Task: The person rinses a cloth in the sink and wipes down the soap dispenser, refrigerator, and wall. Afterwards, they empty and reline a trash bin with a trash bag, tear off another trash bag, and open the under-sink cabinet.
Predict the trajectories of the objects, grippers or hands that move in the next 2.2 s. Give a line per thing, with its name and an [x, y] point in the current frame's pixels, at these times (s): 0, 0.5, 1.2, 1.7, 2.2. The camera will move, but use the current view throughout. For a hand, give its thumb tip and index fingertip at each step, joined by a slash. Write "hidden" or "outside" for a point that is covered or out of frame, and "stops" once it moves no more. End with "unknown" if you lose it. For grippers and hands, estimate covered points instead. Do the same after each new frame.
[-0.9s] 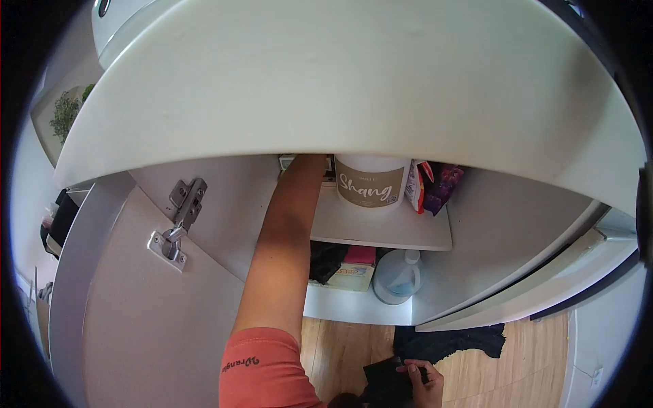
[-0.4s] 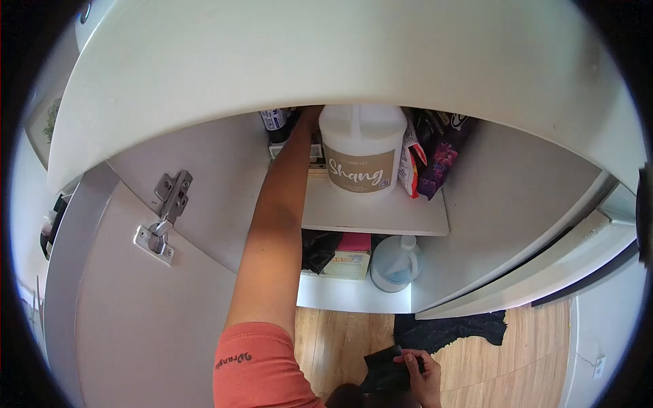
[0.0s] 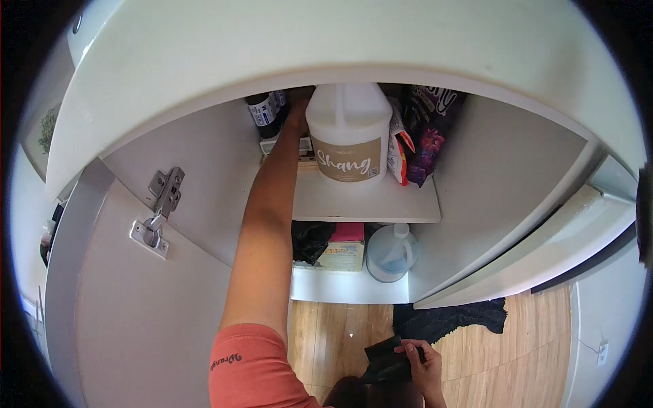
folded black trash bag: [388, 362] [398, 384] outside outside outside
crumpled black plastic bag: [310, 241] [310, 241] [310, 241] [310, 241] [288, 256]
white cabinet door: [138, 306] [138, 306] [164, 340] [147, 323] [147, 323]
left hand: [323, 97]/[328, 94] [288, 99]/[299, 102] unknown
right hand: [410, 345]/[405, 344] [421, 368]/[414, 365] outside outside [434, 401]/[428, 406]

